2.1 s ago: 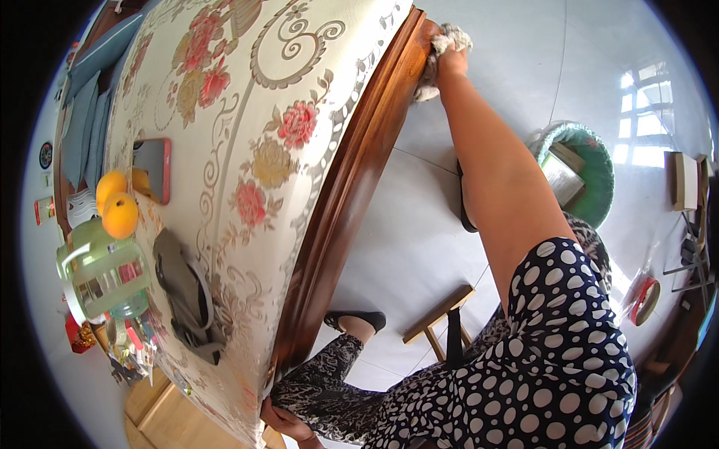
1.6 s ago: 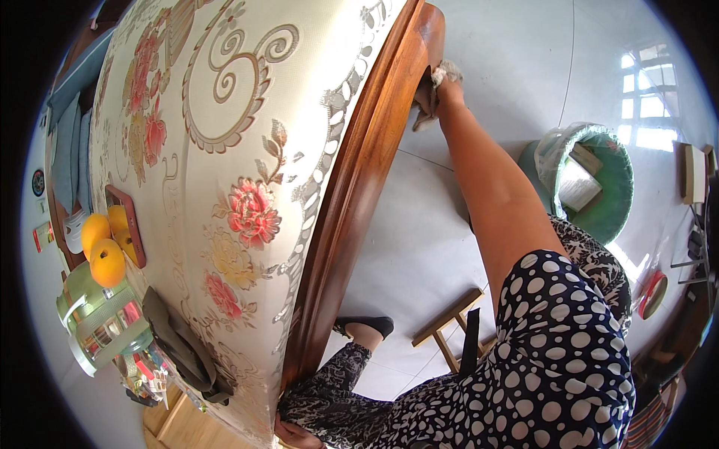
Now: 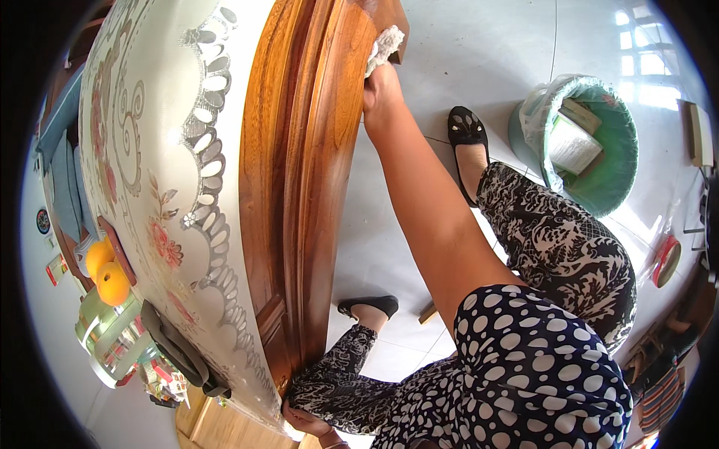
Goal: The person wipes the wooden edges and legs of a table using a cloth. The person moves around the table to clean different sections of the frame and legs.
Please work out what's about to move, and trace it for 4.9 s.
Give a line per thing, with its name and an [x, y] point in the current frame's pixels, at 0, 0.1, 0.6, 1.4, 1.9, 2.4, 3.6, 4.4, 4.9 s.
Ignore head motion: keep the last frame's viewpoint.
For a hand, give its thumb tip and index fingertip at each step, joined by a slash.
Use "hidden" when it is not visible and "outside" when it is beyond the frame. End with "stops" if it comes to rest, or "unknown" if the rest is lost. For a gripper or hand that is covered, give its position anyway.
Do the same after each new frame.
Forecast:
grey cleaning cloth: [384, 47] [385, 49] [384, 55] [383, 60] [376, 64] [377, 72] [317, 293] [357, 22] [345, 99]
right hand: [371, 40]/[350, 40] [364, 40]/[347, 40] [359, 51]/[352, 48] [373, 57]/[368, 49] [365, 60]/[360, 56] [366, 57]/[360, 50] [311, 287]/[314, 269] [354, 6]/outside [346, 94]/[348, 71]

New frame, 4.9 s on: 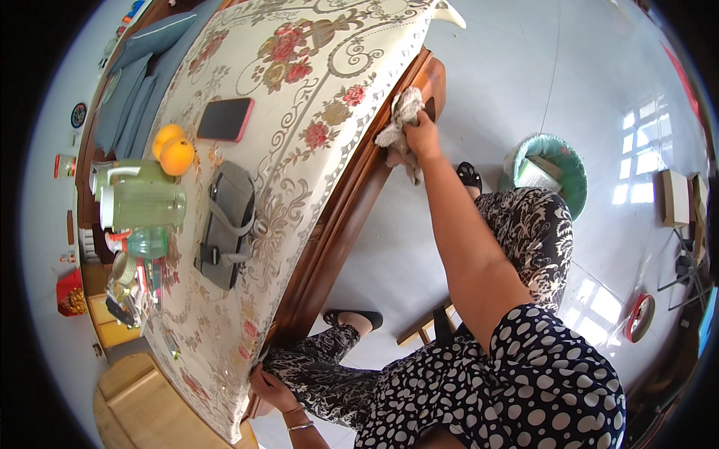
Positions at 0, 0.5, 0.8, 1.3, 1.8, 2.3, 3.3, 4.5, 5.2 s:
grey cleaning cloth: [401, 128] [346, 233] [323, 287] [348, 278] [340, 224] [334, 222] [413, 80] [353, 231] [398, 98]
left hand: [261, 372]/[259, 364] [266, 377]/[262, 369] [276, 372]/[270, 364] [333, 290]/[341, 256] [344, 234]/[307, 217] [360, 240]/[356, 223] [425, 95]/[431, 87] [347, 267]/[355, 250] [414, 114]/[420, 105]
right hand: [403, 124]/[407, 113] [349, 231]/[353, 216] [334, 288]/[328, 278] [336, 271]/[313, 259] [375, 227]/[366, 211] [373, 273]/[362, 258] [367, 284]/[363, 258] [324, 270]/[320, 263] [329, 277]/[328, 251]

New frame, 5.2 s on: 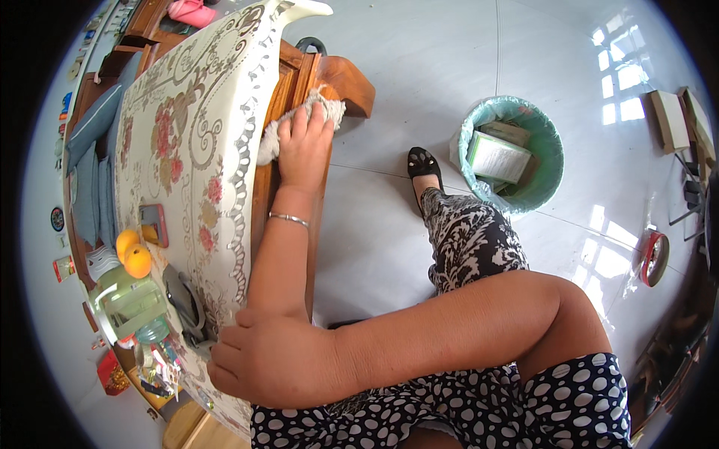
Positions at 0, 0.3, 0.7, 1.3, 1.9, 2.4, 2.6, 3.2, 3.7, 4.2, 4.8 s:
grey cleaning cloth: [301, 121] [312, 83] [297, 149] [304, 270] [298, 154] [307, 130] [300, 185] [307, 277] [307, 129] [300, 91] [294, 200]
left hand: [325, 131]/[330, 118] [332, 96]/[334, 85] [321, 162]/[321, 155] [318, 297]/[307, 273] [326, 165]/[328, 157] [331, 144]/[331, 140] [327, 193]/[326, 182] [322, 287]/[324, 270] [316, 148]/[324, 131] [310, 104]/[309, 83] [293, 237]/[291, 210]
right hand: [248, 378]/[237, 363] [249, 365]/[240, 351] [237, 340]/[234, 334] [250, 339]/[243, 337] [236, 353]/[232, 343] [234, 343]/[229, 336] [234, 339]/[232, 333] [247, 349]/[239, 343] [240, 350]/[239, 343] [237, 339]/[235, 331] [242, 310]/[243, 305]

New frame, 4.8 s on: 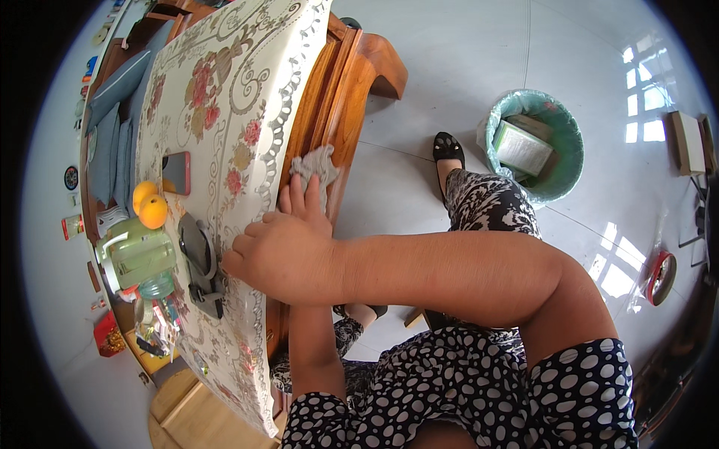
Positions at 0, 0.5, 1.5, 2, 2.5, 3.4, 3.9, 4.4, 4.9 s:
grey cleaning cloth: [315, 171] [299, 219] [312, 143] [328, 80] [334, 58] [297, 187] [281, 298] [329, 290] [256, 282]
left hand: [310, 207]/[311, 180] [305, 251]/[302, 224] [318, 158]/[321, 134] [335, 93]/[339, 70] [335, 76]/[340, 50] [309, 192]/[300, 177] [303, 231]/[290, 217] [342, 279]/[327, 258] [253, 260]/[232, 237]
right hand: [254, 266]/[256, 261] [261, 288]/[255, 280] [255, 318]/[257, 312] [265, 336]/[250, 316] [254, 333]/[236, 313] [249, 250]/[245, 241] [253, 267]/[248, 257] [290, 297]/[252, 251] [281, 281]/[192, 217]

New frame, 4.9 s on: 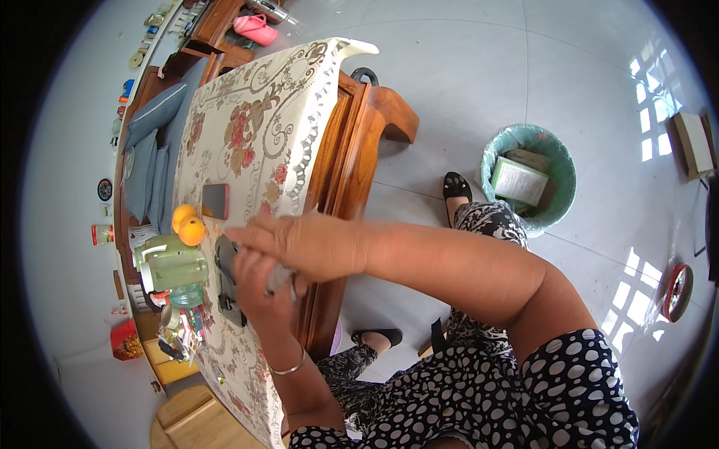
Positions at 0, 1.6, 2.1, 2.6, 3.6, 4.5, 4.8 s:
grey cleaning cloth: [281, 281] [386, 89] [378, 111] [351, 205] [383, 98] [405, 112] [381, 93]
left hand: [281, 265]/[266, 244] [287, 183]/[272, 153] [293, 183]/[275, 153] [295, 179]/[277, 150] [283, 188]/[271, 157] [285, 189]/[268, 158] [282, 189]/[265, 160]
right hand: [301, 283]/[238, 225] [382, 90]/[390, 72] [371, 128]/[376, 114] [350, 236]/[346, 209] [383, 109]/[392, 95] [395, 108]/[402, 102] [374, 106]/[385, 93]

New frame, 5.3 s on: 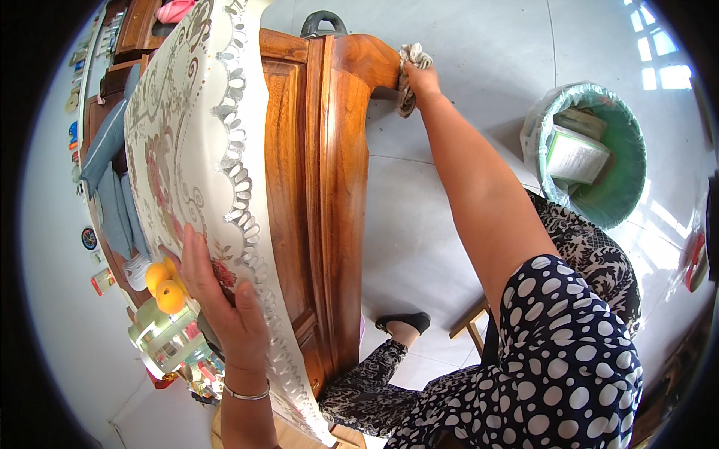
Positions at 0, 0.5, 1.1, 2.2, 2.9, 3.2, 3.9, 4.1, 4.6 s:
grey cleaning cloth: [412, 70] [401, 93] [403, 73] [380, 122] [398, 119] [413, 134] [398, 124] [403, 141] [395, 131]
right hand: [402, 63]/[413, 62] [388, 88]/[398, 81] [393, 70]/[407, 61] [372, 102]/[362, 101] [401, 106]/[402, 103] [418, 119]/[413, 120] [391, 109]/[397, 114] [388, 131]/[416, 119] [400, 132]/[398, 120]

